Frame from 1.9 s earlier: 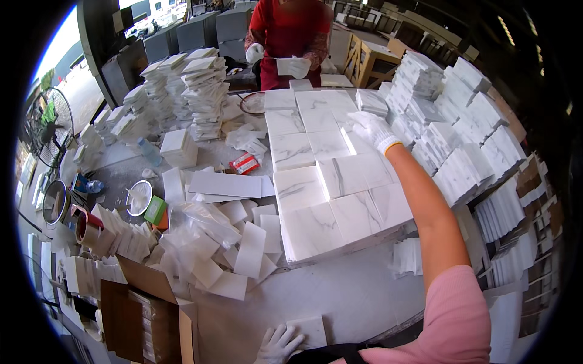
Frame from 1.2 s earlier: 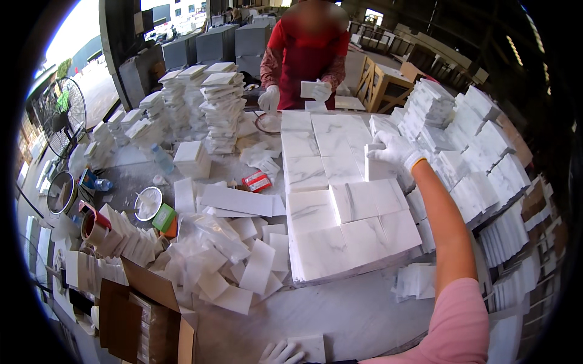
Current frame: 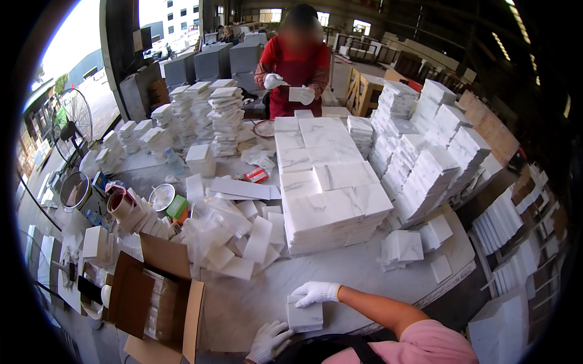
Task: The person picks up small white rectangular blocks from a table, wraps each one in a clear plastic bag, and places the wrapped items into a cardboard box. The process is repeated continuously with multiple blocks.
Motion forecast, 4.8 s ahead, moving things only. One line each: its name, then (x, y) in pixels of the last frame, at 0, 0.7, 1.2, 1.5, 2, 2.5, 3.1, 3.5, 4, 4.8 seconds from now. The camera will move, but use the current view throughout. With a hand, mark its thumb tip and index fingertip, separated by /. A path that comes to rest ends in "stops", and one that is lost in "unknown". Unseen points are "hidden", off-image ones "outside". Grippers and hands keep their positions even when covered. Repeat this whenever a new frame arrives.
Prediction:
left hand: (290, 342)/(292, 332) (289, 341)/(291, 332) (300, 333)/(292, 303) (298, 332)/(302, 298) (296, 330)/(302, 296) (296, 329)/(301, 296) (299, 329)/(298, 296) (300, 317)/(280, 304) (298, 317)/(279, 304) (257, 327)/(264, 328)
right hand: (296, 307)/(290, 300) (303, 329)/(285, 301) (306, 329)/(295, 299) (316, 328)/(305, 297) (316, 327)/(303, 298) (319, 325)/(303, 297) (317, 327)/(304, 298) (309, 323)/(320, 300) (311, 316)/(316, 301) (351, 296)/(345, 295)

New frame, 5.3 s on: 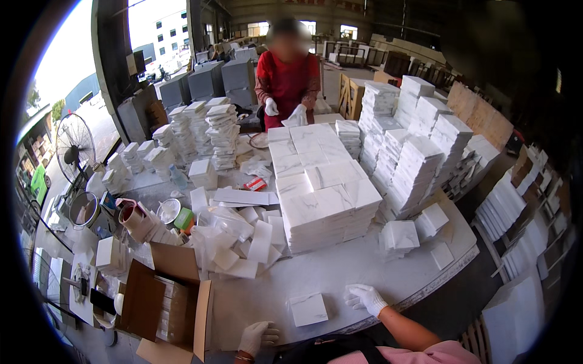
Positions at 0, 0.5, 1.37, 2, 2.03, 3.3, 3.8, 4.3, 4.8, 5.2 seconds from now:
clear plastic wrap: hidden hidden (313, 322) (320, 339) (320, 339) (318, 346) (318, 347) (322, 353) (323, 350) (305, 288)
left hand: (265, 323)/(272, 324) (276, 343)/(280, 341) (303, 348)/(285, 341) (308, 351)/(307, 352) (308, 351)/(308, 352) outside outside outside (290, 350)/(309, 350) (280, 259)/(291, 259)
right hand: (352, 289)/(347, 289) (349, 289)/(345, 285) (348, 342)/(350, 328) (341, 354)/(343, 350) (342, 352)/(344, 346) (347, 354)/(339, 347) outside outside (351, 339)/(349, 346) (323, 261)/(317, 267)

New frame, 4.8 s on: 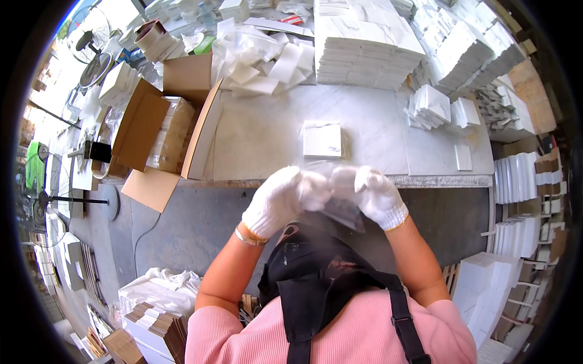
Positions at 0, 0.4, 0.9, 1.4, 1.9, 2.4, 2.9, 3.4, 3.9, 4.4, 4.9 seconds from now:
white marble tile with grey streaks: (437, 103) (437, 103) (437, 103) (437, 103) (437, 108) (442, 108) (335, 138) (325, 148) (323, 147) (318, 144) (325, 141)
clear plastic wrap: (330, 187) (323, 121) (326, 131) (314, 133) (321, 131) (329, 126) (324, 124) (328, 127) (327, 124) (313, 122) (315, 126)
left hand: (294, 168)/(315, 178) (305, 78)/(316, 82) (308, 103)/(316, 107) (301, 108)/(305, 113) (303, 104)/(309, 110) (311, 104)/(315, 110) (308, 106)/(314, 112) (310, 106)/(317, 115) (308, 105)/(316, 112) (299, 105)/(307, 111) (295, 107)/(303, 114)
right hand: (368, 178)/(362, 188) (351, 91)/(343, 96) (313, 148)/(318, 122) (354, 113)/(356, 100) (435, 133)/(434, 97) (445, 119)/(438, 97) (333, 135)/(320, 120) (319, 166)/(308, 133) (322, 163)/(306, 131) (315, 163)/(310, 121) (458, 121)/(476, 115)

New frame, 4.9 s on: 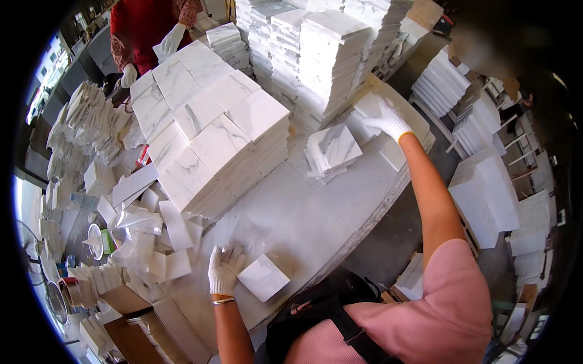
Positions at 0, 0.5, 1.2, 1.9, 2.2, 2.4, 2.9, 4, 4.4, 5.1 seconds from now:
plain white marble tile: (371, 107) (386, 98) (263, 277) (259, 280) (258, 285) stops
clear plastic wrap: (243, 246) (253, 245) (249, 239) (247, 232) (247, 237) (242, 248) (279, 289) (279, 279) (275, 276) (281, 272)
left hand: (215, 247)/(226, 246) (221, 243)/(230, 242) (220, 236)/(232, 232) (221, 234)/(234, 228) (214, 236)/(223, 228) (210, 245)/(221, 243) (270, 304)/(274, 301) (275, 299)/(280, 302) (274, 297)/(279, 300) (282, 292)/(284, 288)
right hand: (364, 122)/(378, 95) (379, 113)/(389, 86) (287, 281)/(250, 267) (282, 280)/(242, 266) (266, 271)/(239, 226) (251, 248)/(227, 214) (313, 292)/(307, 288) (302, 257)/(292, 235) (213, 135)/(206, 112) (196, 86)/(197, 81)

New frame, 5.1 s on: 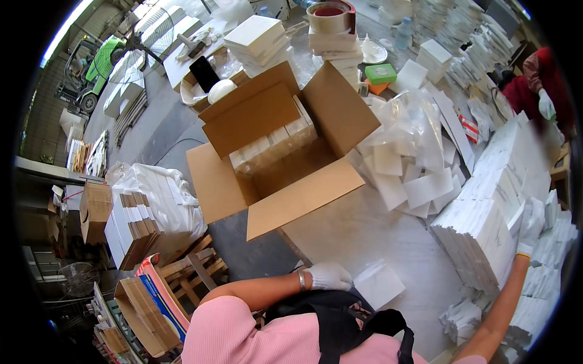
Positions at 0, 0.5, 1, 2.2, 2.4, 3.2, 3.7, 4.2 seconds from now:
white marble tile with a grey stripe: (517, 218) (536, 224) (381, 281) (382, 285) (382, 285) (382, 285) (382, 285) (375, 281)
clear plastic wrap: (366, 284) (368, 282) (361, 279) (358, 285) (356, 289) (378, 282) (378, 282) (371, 278)
left hand: (349, 289)/(349, 287) (348, 284)/(346, 282) (347, 283)/(343, 284) (345, 287)/(339, 286) (337, 292)/(330, 290) (356, 277)/(367, 245) (385, 263)/(395, 250) (382, 259)/(382, 255)
right hand: (527, 200)/(529, 197) (541, 229)/(549, 214) (387, 284)/(396, 269) (367, 300)/(403, 290) (357, 304)/(368, 296) (398, 310)/(396, 294) (388, 293)/(412, 280) (379, 279)/(389, 264)

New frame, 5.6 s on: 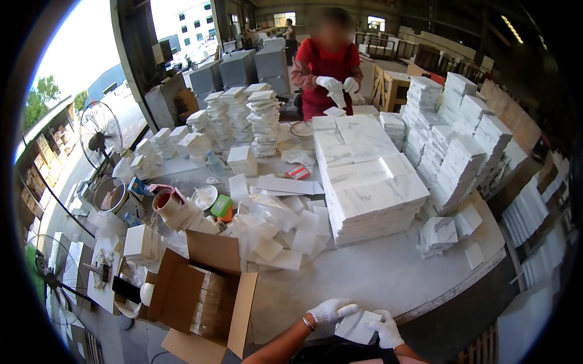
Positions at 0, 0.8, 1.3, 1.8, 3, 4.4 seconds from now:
white marble tile with a grey stripe: (358, 326) (337, 305) (335, 303) (335, 303) (337, 303) (329, 300)
clear plastic wrap: (358, 326) (336, 305) (335, 303) (335, 303) (336, 302) (326, 300)
left hand: (357, 309)/(356, 308) (334, 322)/(316, 286) (342, 319)/(310, 290) (330, 306)/(317, 290) (328, 302)/(319, 289) (303, 342)/(298, 332)
right hand: (365, 323)/(373, 313) (349, 317)/(340, 283) (340, 320)/(349, 280) (337, 320)/(346, 282) (343, 320)/(333, 282) (331, 313)/(320, 293)

